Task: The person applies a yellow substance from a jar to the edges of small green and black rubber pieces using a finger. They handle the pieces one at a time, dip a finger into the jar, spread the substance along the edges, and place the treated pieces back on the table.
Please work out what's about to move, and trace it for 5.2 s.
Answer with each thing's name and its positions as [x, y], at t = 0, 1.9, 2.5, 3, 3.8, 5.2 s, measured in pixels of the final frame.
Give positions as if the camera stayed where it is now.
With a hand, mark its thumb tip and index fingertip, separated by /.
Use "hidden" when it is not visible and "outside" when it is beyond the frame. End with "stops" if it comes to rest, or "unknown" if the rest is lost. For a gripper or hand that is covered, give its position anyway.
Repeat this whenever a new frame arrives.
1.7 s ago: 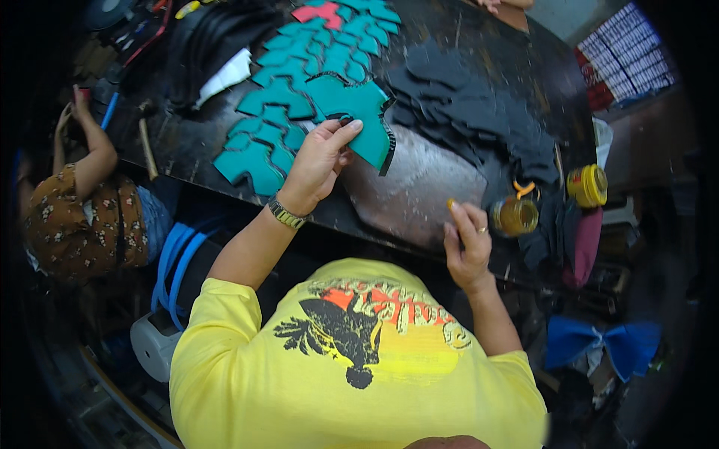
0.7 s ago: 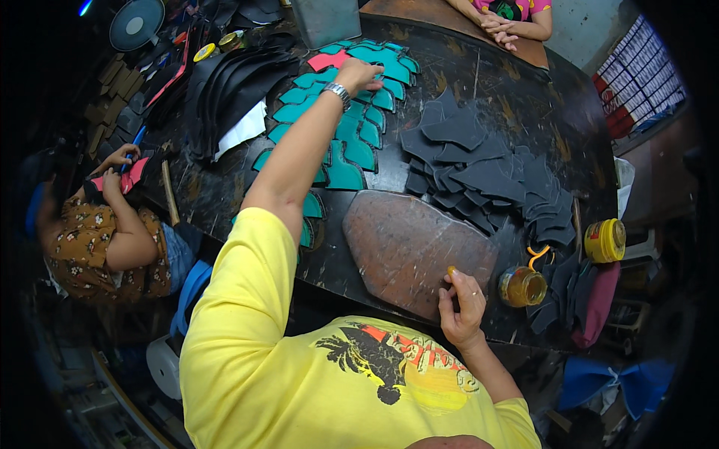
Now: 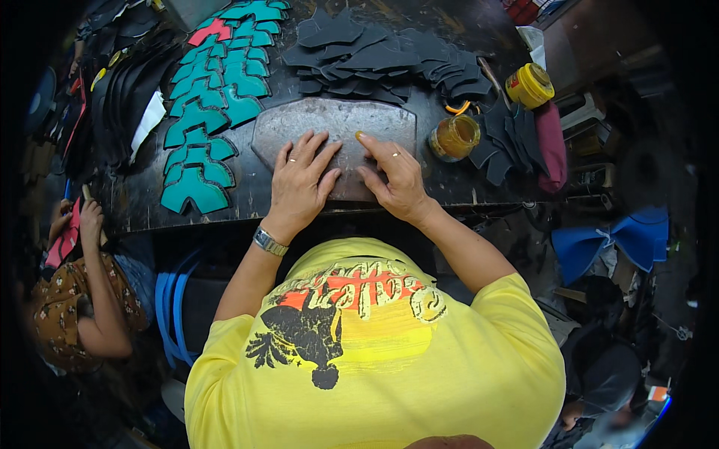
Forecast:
black rubber piece: [330, 30] [330, 30] [334, 36] [339, 37] [346, 41] [352, 32]
left hand: [336, 170]/[338, 142] [308, 27]/[297, 27] [317, 34]/[304, 41] [327, 43]/[314, 42] [334, 50]/[326, 42] [338, 50]/[341, 47]
right hand: [362, 170]/[361, 134] [355, 188]/[361, 142] [357, 183]/[362, 140] [359, 182]/[363, 141] [363, 172]/[370, 131] [357, 103]/[370, 64]

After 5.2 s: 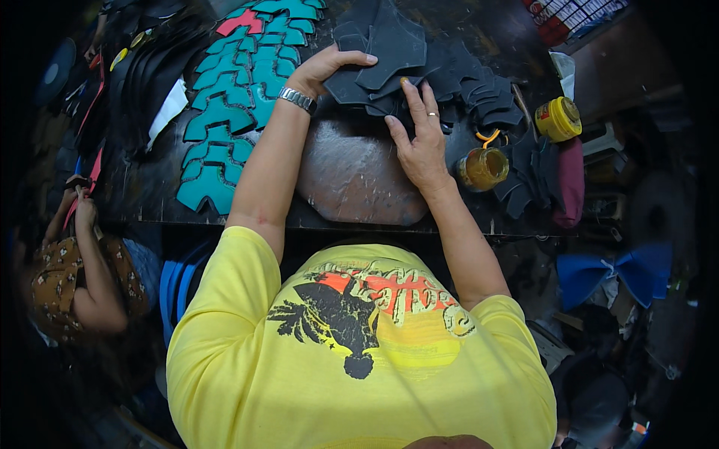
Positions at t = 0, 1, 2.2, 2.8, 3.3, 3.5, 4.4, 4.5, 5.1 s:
pile of black rubber pieces: [388, 76] [369, 165] [362, 151] stops
black rubber piece: [393, 47] [356, 131] [408, 136] [419, 147] [415, 151] [411, 147] [412, 143] [410, 142] [397, 122]
left hand: [374, 61]/[377, 57] [343, 154]/[338, 97] [407, 151]/[415, 154] [420, 166]/[432, 165] [418, 171]/[431, 168] [415, 166]/[429, 166] [410, 153]/[422, 167] [411, 154]/[422, 168] [402, 138]/[420, 145]
right hand: [388, 119]/[406, 82] [466, 203]/[472, 175] [502, 195]/[505, 173] [478, 181]/[465, 146] [461, 177]/[452, 145] [459, 181]/[447, 157] [463, 210]/[441, 206] [457, 212]/[434, 208] [433, 210]/[514, 159]

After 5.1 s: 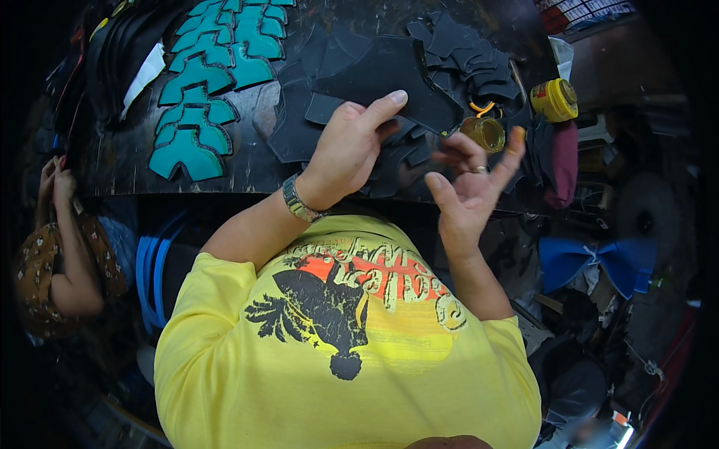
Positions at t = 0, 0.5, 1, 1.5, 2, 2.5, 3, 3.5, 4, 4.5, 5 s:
black rubber piece: [391, 81] [412, 105] outside outside stops
black rubber piece: [337, 72] [337, 72] [337, 72] [337, 72] [347, 82] [343, 69] [426, 121] [415, 130] [412, 133] [414, 130] [411, 112]
left hand: [395, 98]/[414, 107] [388, 116]/[386, 95] outside [347, 4]/outside [318, 102]/[346, 44] [322, 80]/[323, 49] [401, 110]/[393, 66] [405, 143]/[421, 134] [416, 143]/[418, 133] [410, 132]/[424, 132] [403, 115]/[412, 101]
right hand: [426, 177]/[513, 130] [435, 142]/[487, 103] [453, 172]/[502, 121] [527, 165]/[511, 146] [482, 136]/[485, 132] [501, 158]/[506, 140] [452, 159]/[496, 114] [465, 152]/[468, 122] [449, 148]/[448, 112] [451, 171]/[447, 158] [474, 194]/[474, 158]

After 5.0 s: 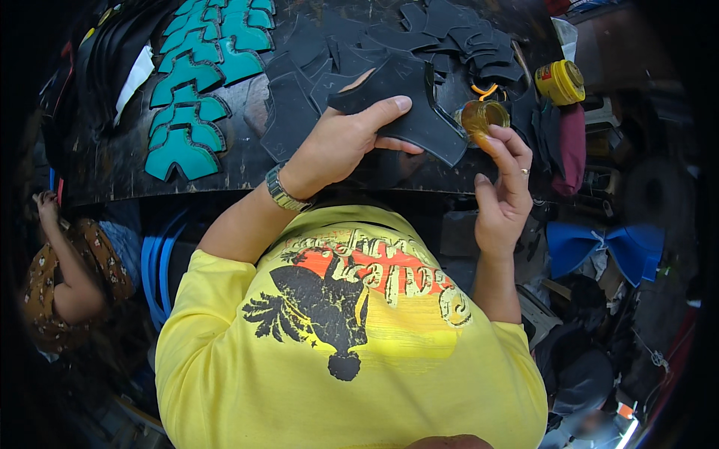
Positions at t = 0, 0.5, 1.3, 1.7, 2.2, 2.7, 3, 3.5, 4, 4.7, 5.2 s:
black rubber piece: [402, 99] [394, 96] [423, 111] outside outside outside outside stops
left hand: [400, 101]/[410, 86] [391, 94]/[412, 98] [384, 124]/[390, 101] outside outside outside outside outside outside outside outside
right hand: [480, 182]/[478, 145] [451, 188]/[435, 168] [444, 130]/[486, 97] [418, 140]/[460, 92] [409, 159]/[441, 113] [405, 160]/[436, 114] [398, 165]/[431, 115] [397, 166]/[427, 114] [416, 169]/[453, 117] [410, 174]/[437, 125] [407, 172]/[434, 123]

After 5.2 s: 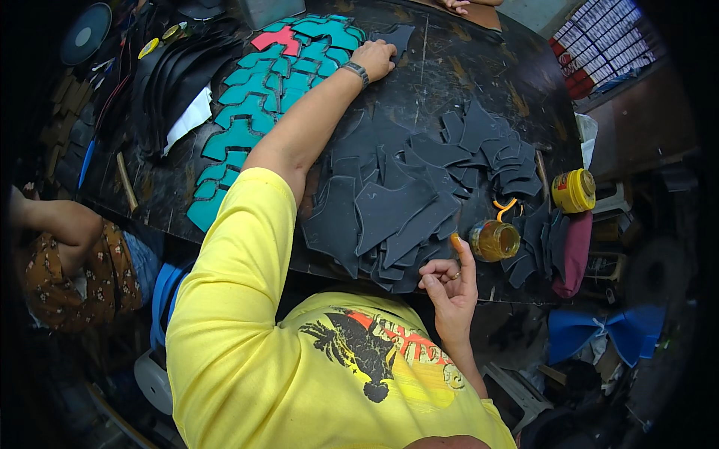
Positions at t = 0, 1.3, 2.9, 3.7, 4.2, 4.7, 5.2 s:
black rubber piece: [390, 208] [411, 203] [434, 246] [432, 226] [425, 215] [434, 232] [430, 160]
left hand: [392, 64]/[392, 53] [404, 214]/[404, 177] [444, 268]/[450, 248] [436, 242]/[444, 254] [436, 230]/[445, 241] [442, 257]/[446, 243] [399, 173]/[398, 127]
right hand: [425, 279]/[455, 237] [514, 227]/[511, 221] [468, 258]/[468, 236] [463, 293]/[461, 283] [442, 302]/[464, 287] [454, 258]/[499, 217] [465, 245]/[512, 206]

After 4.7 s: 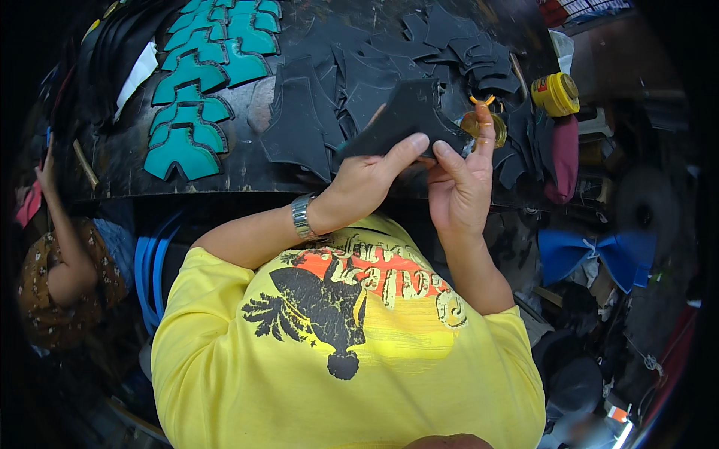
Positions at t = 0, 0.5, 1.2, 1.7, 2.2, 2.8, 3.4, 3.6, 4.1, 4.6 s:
black rubber piece: [409, 121] [393, 45] outside hidden hidden hidden hidden hidden hidden hidden
black rubber piece: hidden hidden [387, 106] [387, 106] [401, 113] [430, 155] [415, 130] [411, 128] [408, 125] [401, 110]
left hand: [422, 142]/[425, 132] [360, 61]/[353, 18] outside [371, 43]/[363, 14] [378, 135]/[388, 89] [421, 151]/[426, 133] [427, 154]/[429, 164] [428, 150]/[437, 155] [425, 140]/[435, 145] [412, 124]/[427, 140]
right hand: [436, 148]/[480, 106] [446, 134]/[492, 95] [434, 170]/[471, 117] [527, 153]/[507, 135] [481, 127]/[484, 124] [506, 166]/[515, 133] [452, 167]/[487, 119] [466, 151]/[470, 116] [447, 154]/[446, 122] [448, 182]/[447, 169]

